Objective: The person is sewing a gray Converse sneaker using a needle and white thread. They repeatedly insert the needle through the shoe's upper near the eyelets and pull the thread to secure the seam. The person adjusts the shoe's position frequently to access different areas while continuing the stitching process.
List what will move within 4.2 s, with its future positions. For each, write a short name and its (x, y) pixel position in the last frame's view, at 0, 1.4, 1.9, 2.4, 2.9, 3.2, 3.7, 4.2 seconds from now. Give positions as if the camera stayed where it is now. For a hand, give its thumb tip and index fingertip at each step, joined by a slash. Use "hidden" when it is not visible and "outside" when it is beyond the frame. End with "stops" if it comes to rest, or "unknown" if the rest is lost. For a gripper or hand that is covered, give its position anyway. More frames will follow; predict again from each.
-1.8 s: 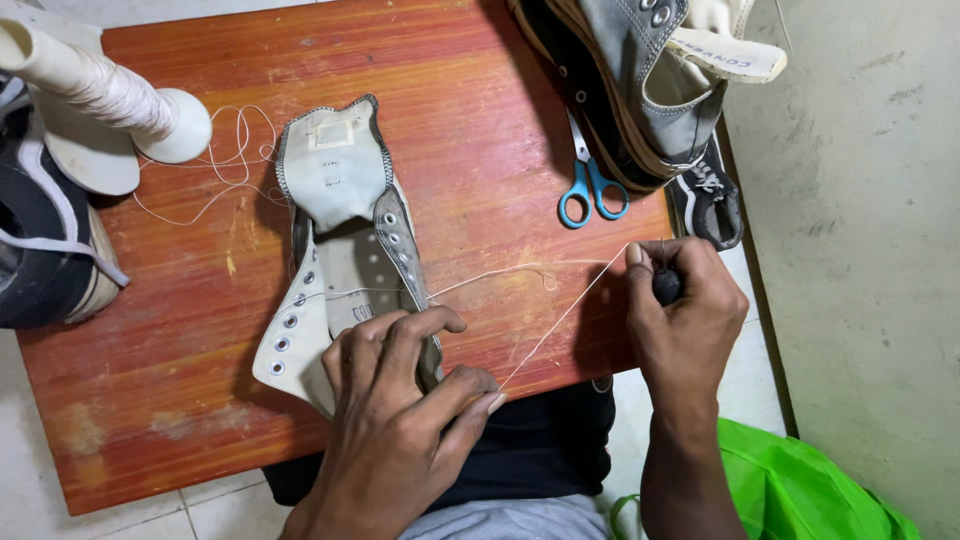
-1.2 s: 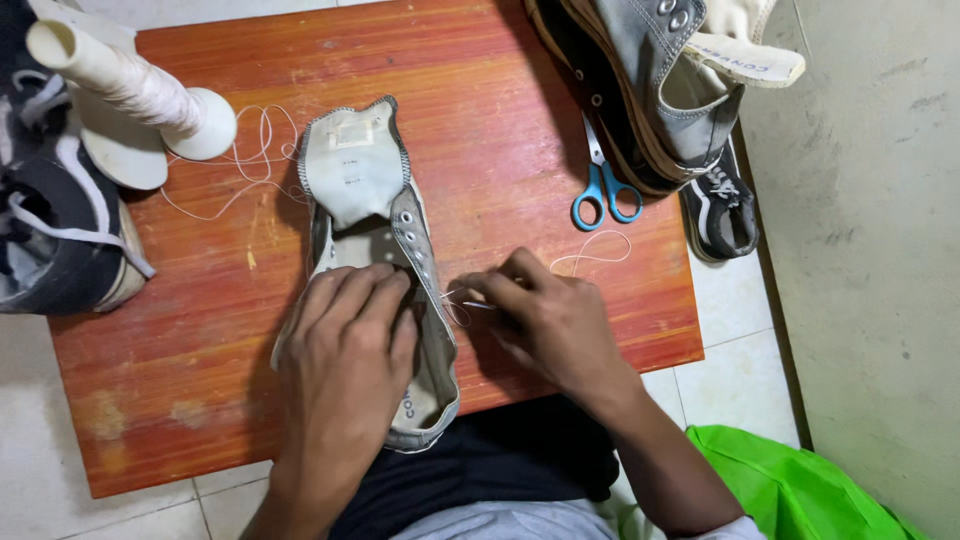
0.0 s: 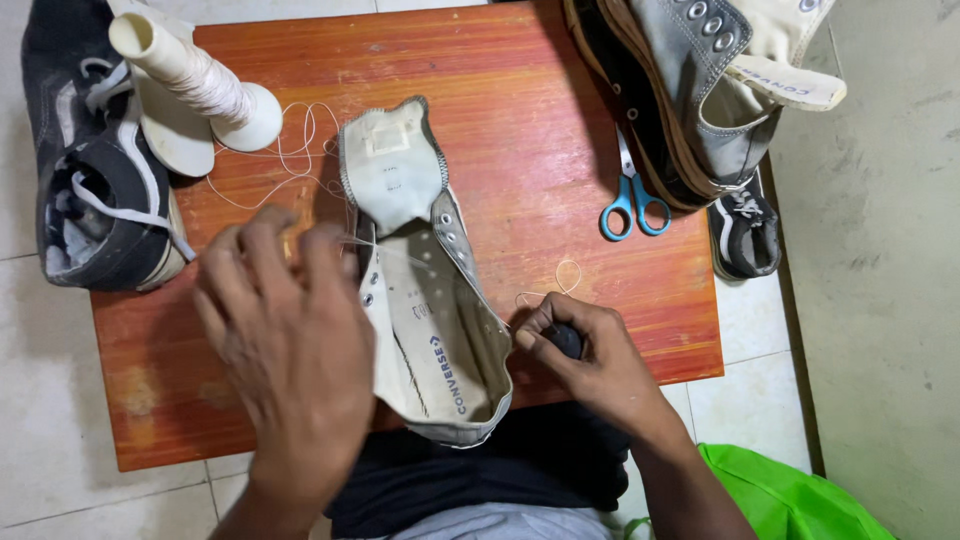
gray low-top Converse sneaker: (420, 285) (421, 266) (407, 303) (377, 321) (376, 322) (368, 326) stops
black-handled stitching awl: (562, 341) (568, 347) (567, 366) (546, 360) (540, 363) (548, 334) (470, 353) (463, 352)
white sewing thread: (518, 305) (517, 317) (471, 352) (441, 341) (444, 346) (447, 315) (462, 290) (460, 289)
left hand: (342, 246)/(326, 244) (441, 296)/(446, 291) (419, 318)/(387, 338) (353, 334)/(315, 369) (357, 321)/(334, 365) (342, 326)/(315, 358) (347, 329)/(319, 360) (350, 320)/(328, 360)
right hand: (519, 334)/(536, 350) (524, 344)/(530, 353) (516, 370)/(521, 380) (492, 363)/(498, 373) (486, 365)/(499, 381) (510, 316)/(510, 292) (427, 353)/(418, 331) (418, 350)/(409, 327)

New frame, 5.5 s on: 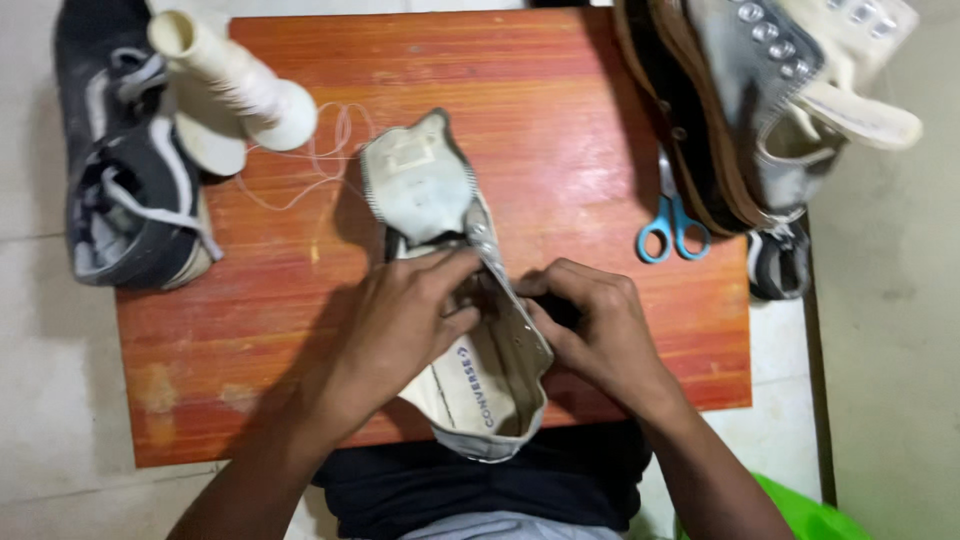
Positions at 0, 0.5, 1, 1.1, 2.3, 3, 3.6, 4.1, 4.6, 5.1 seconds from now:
gray low-top Converse sneaker: (473, 297) (476, 294) (457, 294) (451, 298) (475, 301) (464, 307) (479, 303) (473, 305) (475, 305) (451, 311)
black-handled stitching awl: (558, 309) (545, 301) (544, 301) (542, 302) (541, 305) (552, 305) (616, 335) (592, 315) (579, 324) (580, 299)
white sewing thread: (322, 177) (343, 178) (322, 176) (321, 179) (336, 180) (324, 181) (339, 181) (524, 297) (525, 305) (509, 317)
left hand: (473, 315)/(492, 266) (469, 294)/(499, 271) (427, 288)/(449, 282) (424, 293)/(438, 293) (455, 306)/(468, 288) (459, 309)/(463, 313) (463, 304)/(489, 278) (460, 314)/(481, 285) (452, 310)/(476, 306) (440, 337)/(421, 346)
right hand: (518, 308)/(521, 301) (522, 313)/(529, 299) (510, 305)/(537, 309) (509, 304)/(534, 310) (509, 305)/(518, 300) (514, 310)/(529, 298) (562, 347)/(607, 335) (543, 319)/(538, 303) (527, 332)/(530, 335) (526, 310)/(533, 301)

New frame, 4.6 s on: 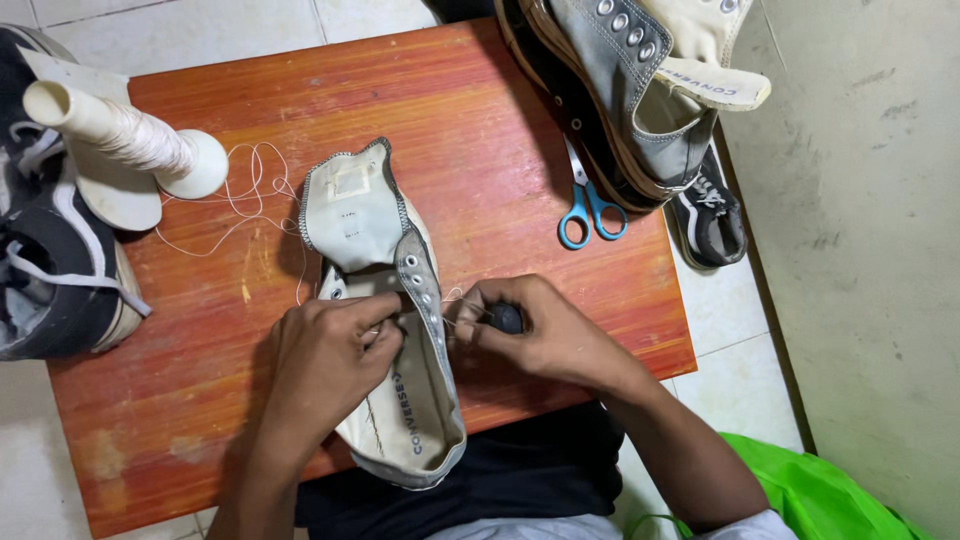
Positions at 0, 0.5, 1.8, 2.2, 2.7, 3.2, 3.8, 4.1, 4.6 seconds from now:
gray low-top Converse sneaker: (405, 315) (376, 325) (390, 319) (365, 307) (373, 301) (374, 300) (396, 299) stops
black-handled stitching awl: (504, 316) (497, 292) (571, 328) (594, 343) (608, 335) (590, 348) (536, 327) (490, 324) (517, 320)
white sewing thread: (451, 307) (432, 321) (479, 331) (493, 326) (487, 345) (489, 315) (458, 326) (451, 319) (456, 329)
left hand: (382, 324)/(407, 317) (369, 352)/(348, 364) (377, 328)/(401, 312) (509, 378)/(490, 340) (484, 398)/(479, 400) (475, 402)/(475, 396) (397, 320)/(397, 306) (408, 335)/(415, 319) (392, 315)/(398, 307)
right hand: (454, 332)/(460, 336) (445, 311)/(455, 302) (521, 333)/(526, 345) (558, 357)/(567, 367) (560, 323)/(556, 280) (527, 360)/(527, 299) (499, 334)/(489, 287) (469, 328)/(465, 306) (471, 324)/(496, 335)

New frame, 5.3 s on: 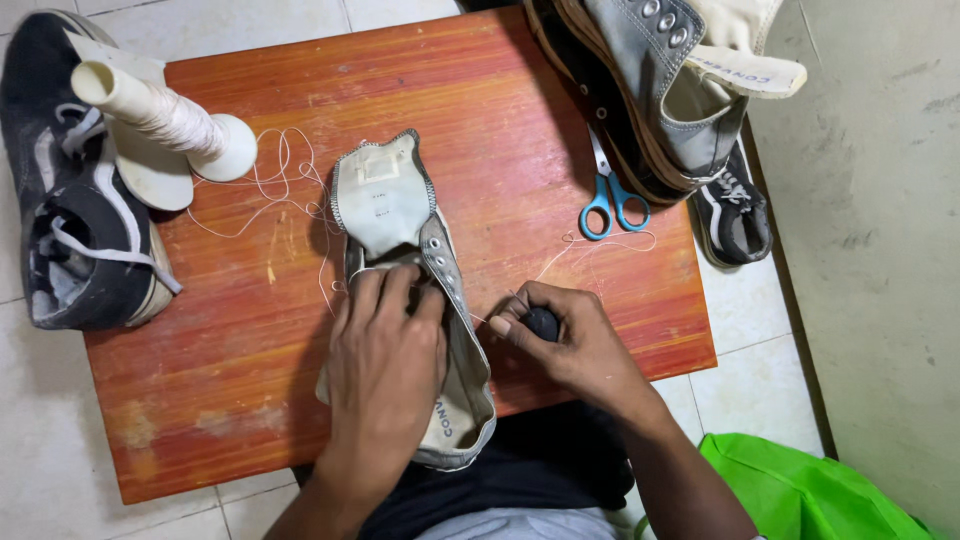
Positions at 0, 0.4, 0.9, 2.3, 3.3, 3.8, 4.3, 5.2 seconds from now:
gray low-top Converse sneaker: (417, 293) (407, 311) (379, 332) (374, 340) (417, 305) (418, 303) (426, 323) (424, 312)
black-handled stitching awl: (540, 322) (547, 328) (508, 330) (461, 353) (517, 327) (516, 323) (496, 324) (494, 315)
white sewing thread: (477, 318) (463, 335) (425, 341) (507, 296) (424, 349) (329, 221) (320, 266) (408, 325)
left hand: (435, 322)/(435, 302) (447, 325)/(414, 325) (373, 332)/(342, 384) (358, 333)/(368, 350) (439, 344)/(432, 340) (426, 340)/(435, 312) (432, 314)/(437, 314) (371, 361)/(375, 350)
right hand: (492, 320)/(515, 335) (492, 332)/(513, 345) (453, 342)/(464, 350) (427, 360)/(426, 342) (479, 327)/(479, 321) (481, 320)/(479, 319) (474, 322)/(481, 320) (463, 313)/(476, 316)

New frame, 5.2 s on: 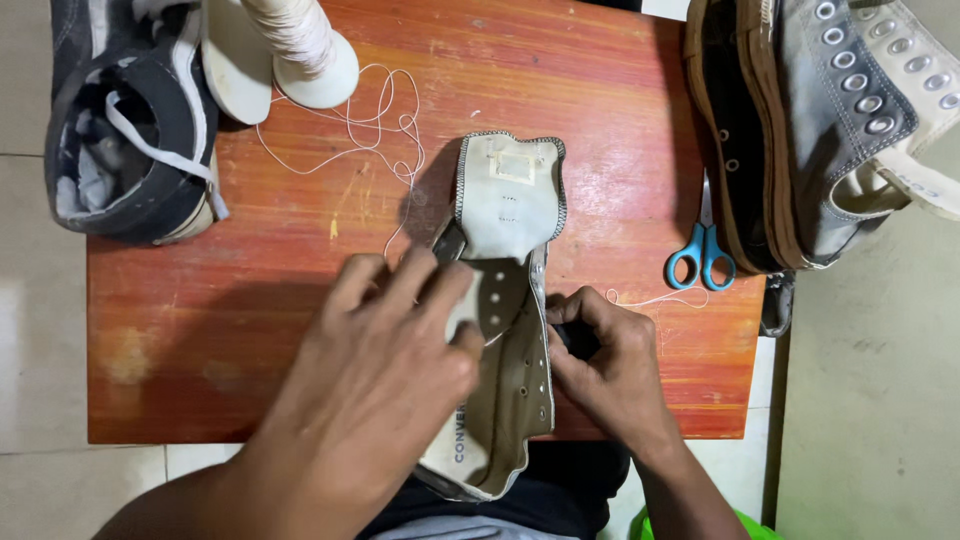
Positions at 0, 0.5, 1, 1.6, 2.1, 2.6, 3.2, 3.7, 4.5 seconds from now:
gray low-top Converse sneaker: (498, 312) (511, 322) (504, 311) (506, 330) (504, 334) (503, 331) (504, 335) (509, 338) (511, 319)
black-handled stitching awl: (576, 337) (578, 338) (576, 339) (574, 340) (572, 344) (575, 342) (670, 372) (649, 390) (622, 363)
white sewing thread: (502, 330) (393, 241) (392, 246) (391, 241) (401, 224) (402, 219) (584, 340) (557, 342) (567, 332)
left hand: (456, 359)/(456, 346) (507, 325)/(500, 325) (540, 389)/(533, 381) (495, 316)/(512, 318) (478, 344)/(494, 316) (470, 338)/(483, 342) (479, 327)/(491, 337) (498, 316)/(522, 329) (493, 316)/(513, 333)
right hand: (541, 325)/(556, 333) (541, 327)/(552, 337) (541, 329)/(556, 335) (543, 331)/(553, 334) (543, 334)/(551, 332) (542, 338)/(557, 331) (616, 355)/(655, 369) (576, 398)/(619, 389) (586, 350)/(577, 341)

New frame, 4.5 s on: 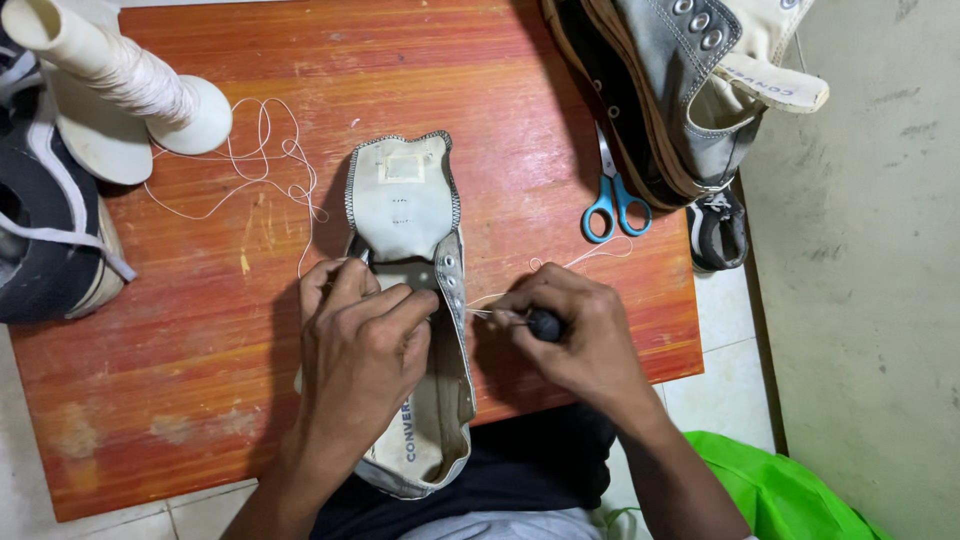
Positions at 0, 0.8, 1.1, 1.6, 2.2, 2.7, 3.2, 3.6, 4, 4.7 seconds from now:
black-handled stitching awl: (543, 324) (559, 315) (543, 298) (510, 334) (484, 350) (566, 347) (613, 357) (624, 354) (624, 357) (627, 333)
white sewing thread: (483, 307) (486, 315) (478, 306) (471, 312) (463, 311) (490, 333) (542, 352) (543, 344) (545, 348) (542, 320)
left hand: (407, 310)/(427, 320) (410, 315)/(423, 325) (375, 336)/(392, 342) (360, 295)/(389, 333) (407, 303)/(359, 355) (405, 297)/(422, 304) (559, 392)/(546, 371) (528, 403)/(522, 393) (540, 400)/(534, 399) (524, 422)/(512, 426)
right hand: (507, 320)/(497, 314) (508, 322)/(519, 335) (507, 318)/(511, 310) (466, 341)/(459, 325) (444, 337)/(448, 335) (529, 358)/(530, 363) (583, 376)/(575, 380) (592, 367)/(586, 372) (591, 370)/(583, 375) (597, 321)/(597, 328)

